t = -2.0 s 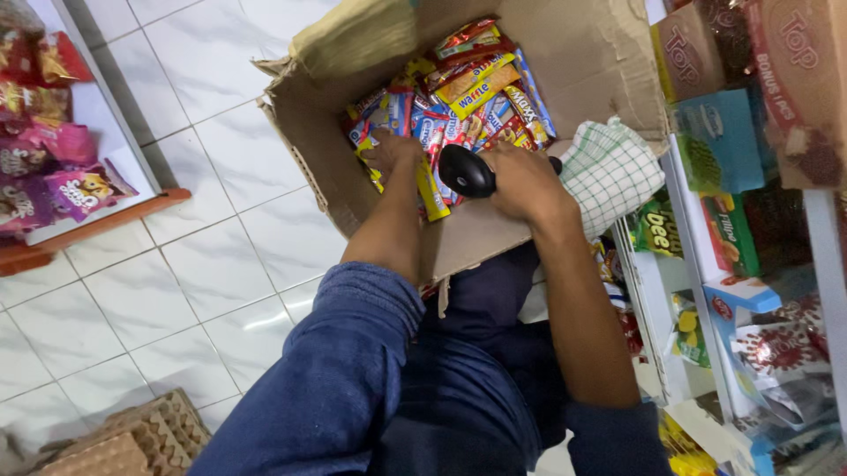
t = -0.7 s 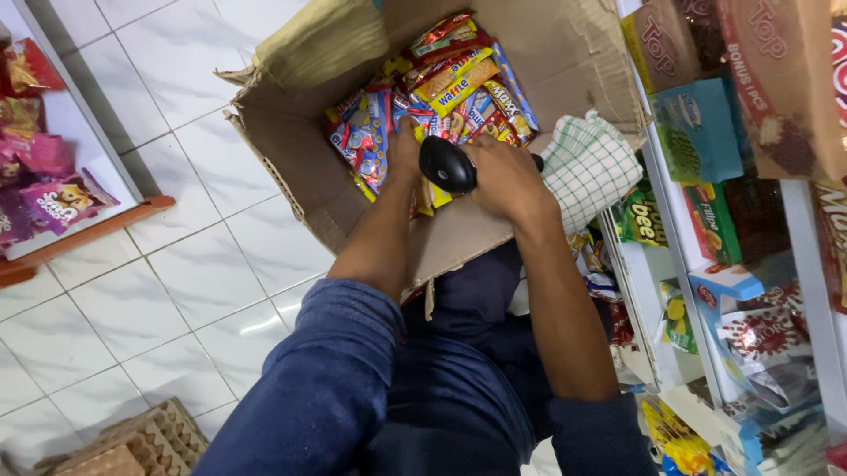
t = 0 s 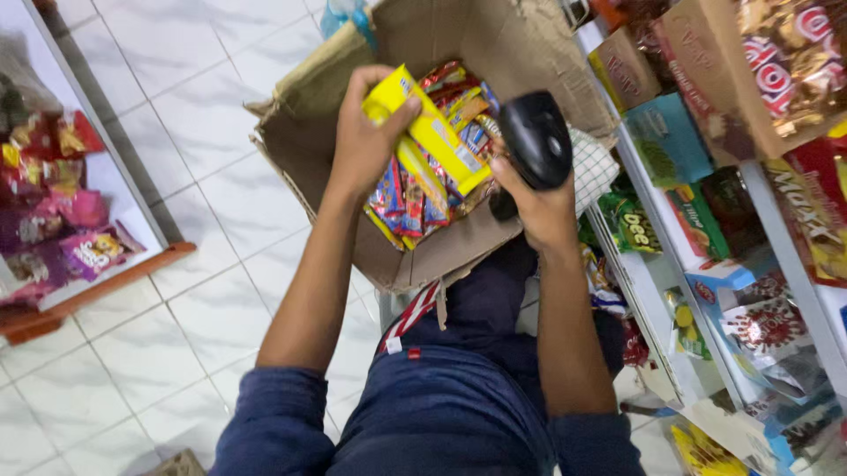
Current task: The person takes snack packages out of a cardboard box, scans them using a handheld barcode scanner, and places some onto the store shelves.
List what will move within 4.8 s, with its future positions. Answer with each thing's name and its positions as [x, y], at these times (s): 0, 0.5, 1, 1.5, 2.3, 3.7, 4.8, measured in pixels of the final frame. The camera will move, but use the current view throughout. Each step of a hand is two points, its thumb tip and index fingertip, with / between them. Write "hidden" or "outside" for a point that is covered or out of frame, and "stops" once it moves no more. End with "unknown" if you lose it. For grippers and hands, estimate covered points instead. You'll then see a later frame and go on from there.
black handheld barcode scanner: [535, 139] [582, 188] [537, 236] [533, 251] [553, 234] [576, 232] [605, 211]
white and green checkered cloth: [593, 165] [593, 165] [593, 165] [593, 165] [593, 165] [593, 165] [544, 190]
yellow waffle snack pack: [430, 130] [461, 172] [448, 167] [435, 155] [467, 205] [451, 203] [472, 188]
yellow waffle snack pack: [418, 169] [466, 258] [468, 243] [470, 229] [452, 183] [448, 183] [453, 215]
left hand: [415, 103]/[396, 81] [480, 192]/[475, 178] [470, 180]/[465, 161] [456, 162]/[456, 155] [416, 193]/[474, 181] [482, 226]/[475, 191] [489, 207]/[481, 169]
right hand: [496, 167]/[507, 142] [525, 198]/[548, 177] [500, 257]/[507, 249] [480, 277]/[507, 249] [504, 249]/[530, 226] [530, 236]/[537, 232] [551, 208]/[579, 201]

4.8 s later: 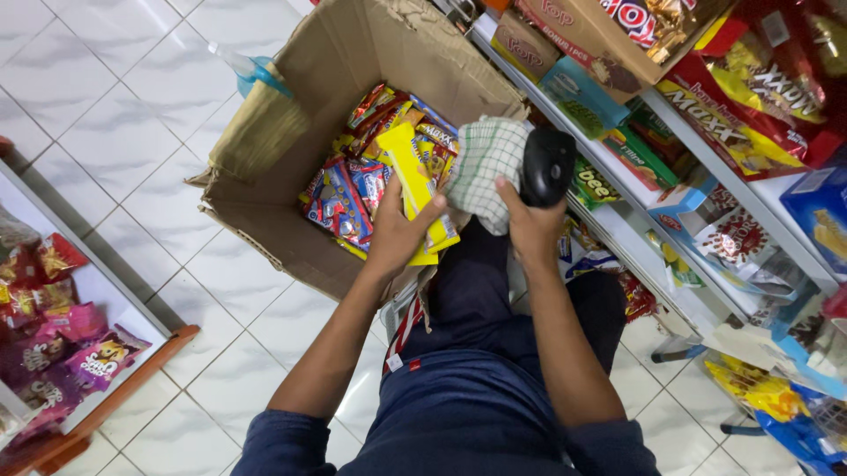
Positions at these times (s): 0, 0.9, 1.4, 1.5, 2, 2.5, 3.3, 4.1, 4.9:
black handheld barcode scanner: [548, 167] [532, 190] [526, 194] [533, 190] [509, 198] [464, 226] [548, 158] [536, 169] [618, 244]
white and green checkered cloth: [487, 168] [486, 188] [479, 200] [483, 188] [467, 206] [448, 163] [480, 170] [467, 163] [501, 158]
yellow waffle snack pack: [421, 188] [453, 198] [450, 186] [456, 187] [448, 171] [433, 120] [412, 176] [413, 144] [560, 231]
yellow waffle snack pack: [413, 218] [437, 215] [419, 185] [426, 186] [416, 182] [420, 142] [380, 123] [385, 97] [543, 154]
left hand: [442, 199]/[424, 169] [466, 218]/[462, 191] [437, 195]/[431, 168] [446, 195]/[443, 177] [445, 196]/[432, 162] [407, 169]/[439, 158] [405, 159]/[411, 159] [407, 131]/[414, 133] [567, 229]/[555, 210]
right hand: [499, 182]/[523, 167] [487, 212]/[505, 184] [484, 218]/[501, 182] [487, 211]/[507, 176] [472, 220]/[491, 196] [441, 241]/[461, 198] [512, 186]/[528, 170] [509, 189]/[537, 167] [561, 244]/[584, 225]

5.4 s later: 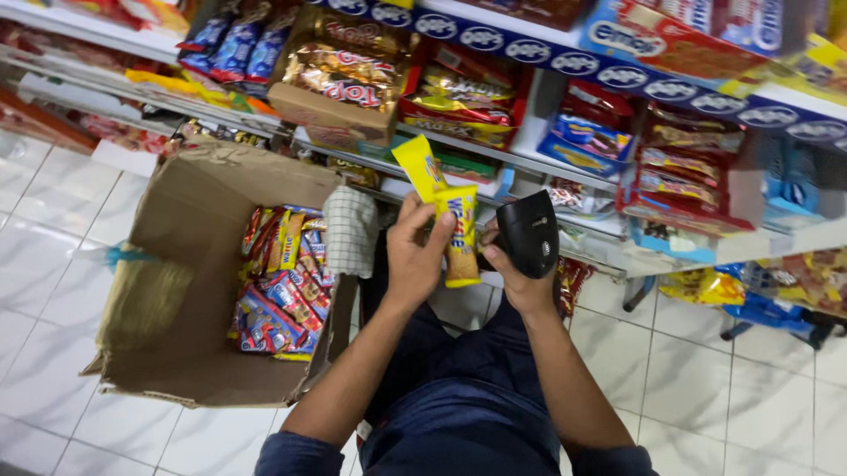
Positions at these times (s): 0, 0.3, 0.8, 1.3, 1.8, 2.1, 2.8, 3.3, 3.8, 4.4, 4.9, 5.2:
black handheld barcode scanner: [528, 233] [584, 258] outside outside outside outside outside [645, 213] [336, 222] [282, 294] [277, 287] [273, 288]
yellow waffle snack pack: [459, 235] [541, 215] outside outside outside outside outside hidden hidden hidden hidden hidden
yellow waffle snack pack: [422, 172] [503, 147] [721, 148] outside outside outside outside hidden hidden hidden hidden hidden
left hand: [451, 217]/[456, 207] [540, 193]/[539, 181] [702, 205]/[707, 135] outside outside outside outside [603, 235]/[623, 209] [311, 268]/[308, 260] [265, 297]/[259, 297] [284, 276]/[264, 271] [288, 278]/[265, 270]
right hand: [485, 251]/[498, 224] [535, 272]/[555, 244] [784, 243]/[845, 232] outside outside outside outside [594, 217]/[602, 193] [328, 254]/[328, 228] [305, 282]/[286, 289] [303, 274]/[274, 280] [295, 278]/[275, 281]

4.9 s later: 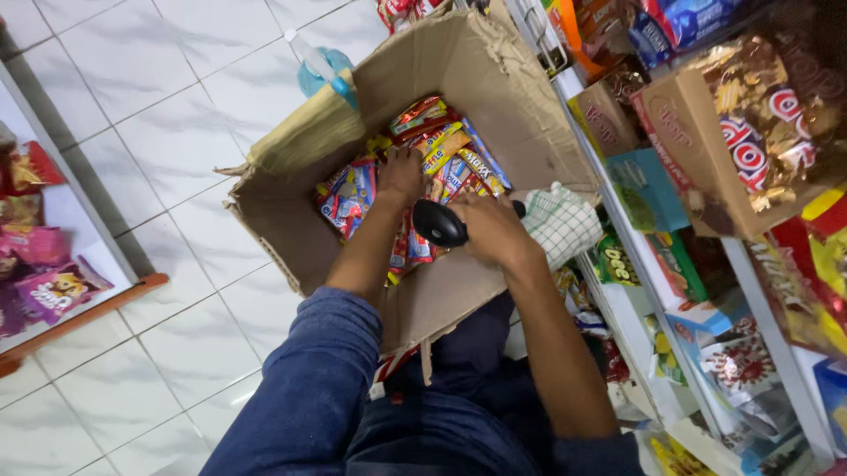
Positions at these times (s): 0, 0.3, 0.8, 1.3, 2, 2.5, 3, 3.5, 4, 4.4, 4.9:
black handheld barcode scanner: [439, 223] [436, 221] [434, 219] [461, 184] [523, 243] [511, 248] [522, 253] [561, 264] [576, 297] [553, 298] [558, 298]
white and green checkered cloth: [561, 223] [561, 223] [561, 223] [561, 223] [561, 223] [561, 223] [561, 223] [513, 220] [522, 240] [495, 266] [505, 272]
yellow waffle snack pack: [446, 149] [446, 149] [451, 150] [414, 128] [442, 222] [417, 231] [426, 230] [434, 206] [476, 232] [444, 207] [461, 229]
yellow waffle snack pack: [438, 138] [438, 138] [443, 146] [441, 134] [465, 244] [453, 249] [462, 251] [471, 233] [501, 255] [485, 244] [484, 252]
left hand: [428, 180]/[417, 155] [428, 182]/[418, 153] [431, 176]/[426, 161] [419, 172]/[430, 169] [450, 283]/[438, 232] [420, 264]/[441, 258] [448, 280]/[452, 263] [464, 266]/[462, 250] [492, 294]/[496, 271] [466, 270]/[476, 239] [477, 284]/[490, 269]
right hand: [472, 238]/[443, 214] [463, 235]/[443, 216] [462, 233]/[442, 212] [437, 214]/[452, 185] [462, 257]/[487, 230] [457, 264]/[478, 244] [468, 266]/[489, 247] [512, 268]/[552, 265] [518, 302]/[552, 278] [498, 316]/[533, 276] [508, 307]/[531, 283]

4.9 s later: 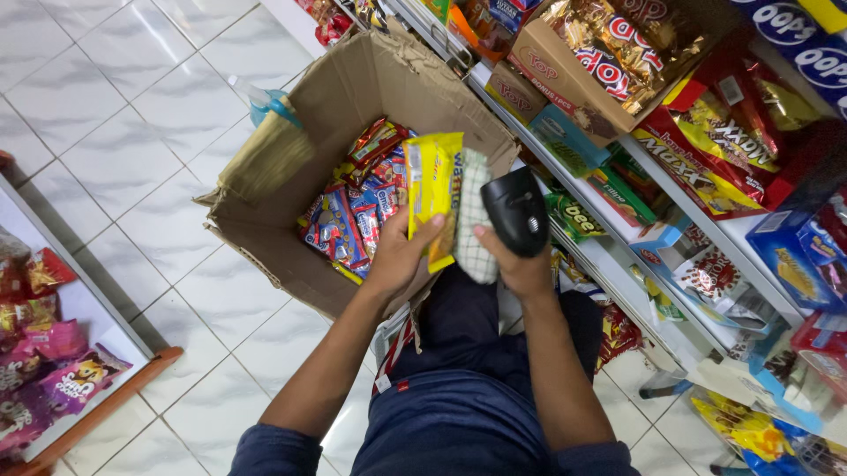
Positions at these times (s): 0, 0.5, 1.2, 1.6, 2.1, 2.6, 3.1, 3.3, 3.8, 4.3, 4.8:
black handheld barcode scanner: [516, 212] [466, 223] [518, 204] [523, 207] [521, 226] [553, 227] [540, 237] [529, 238] [535, 250] [526, 267] [548, 283]
white and green checkered cloth: [474, 218] [456, 160] [467, 204] [483, 208] [482, 188] stops
yellow waffle snack pack: [423, 189] [429, 218] [423, 193] [446, 207] [459, 217] [439, 210] [460, 213] [455, 215] [429, 201] [445, 211] [507, 254]
yellow waffle snack pack: [446, 198] [443, 148] [412, 146] [459, 202] [485, 215] [472, 210] [499, 196] [480, 196] [456, 184] [466, 195] [552, 240]
left hand: [443, 216]/[453, 205] [422, 201]/[440, 181] [426, 199]/[421, 183] [452, 215]/[452, 193] [463, 222]/[476, 197] [470, 226]/[470, 206] [479, 228]/[481, 200] [484, 227]/[482, 210] [449, 199]/[449, 177] [467, 210]/[466, 190] [514, 275]/[527, 263]
right hand: [478, 234]/[491, 209] [440, 230]/[466, 188] [481, 221]/[532, 174] [499, 218]/[520, 205] [484, 235]/[499, 223] [514, 236]/[525, 212] [496, 239]/[517, 233] [492, 247]/[512, 232] [507, 271]/[512, 255] [497, 285]/[502, 266] [525, 303]/[552, 270]

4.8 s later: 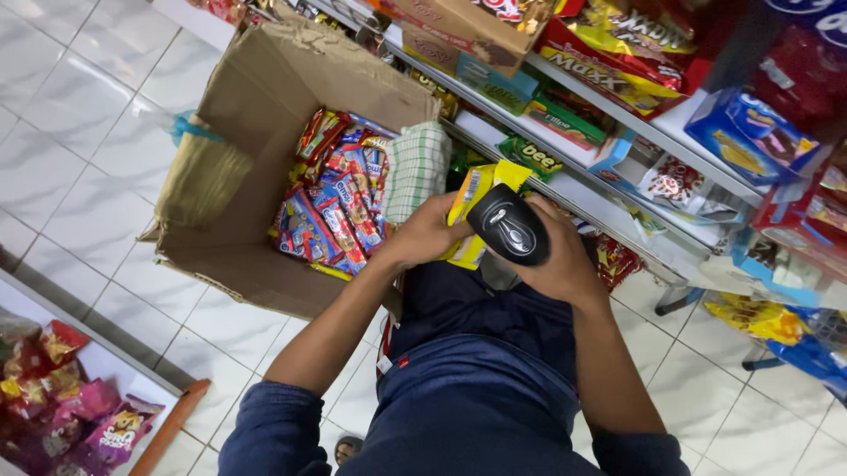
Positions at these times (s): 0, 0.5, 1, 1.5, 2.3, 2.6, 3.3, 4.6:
black handheld barcode scanner: [508, 225] [597, 209] [653, 241] [771, 305] outside outside outside outside
yellow waffle snack pack: [467, 209] [521, 175] [600, 186] [781, 204] outside outside outside outside
yellow waffle snack pack: [503, 181] [557, 168] [632, 168] [794, 212] outside outside outside outside
left hand: [479, 227]/[489, 212] [543, 188]/[550, 170] [618, 188]/[617, 156] [759, 218]/[781, 190] outside outside outside outside
right hand: [491, 251]/[508, 211] [549, 219]/[562, 210] [601, 247]/[628, 220] [717, 275]/[770, 263] outside outside outside outside

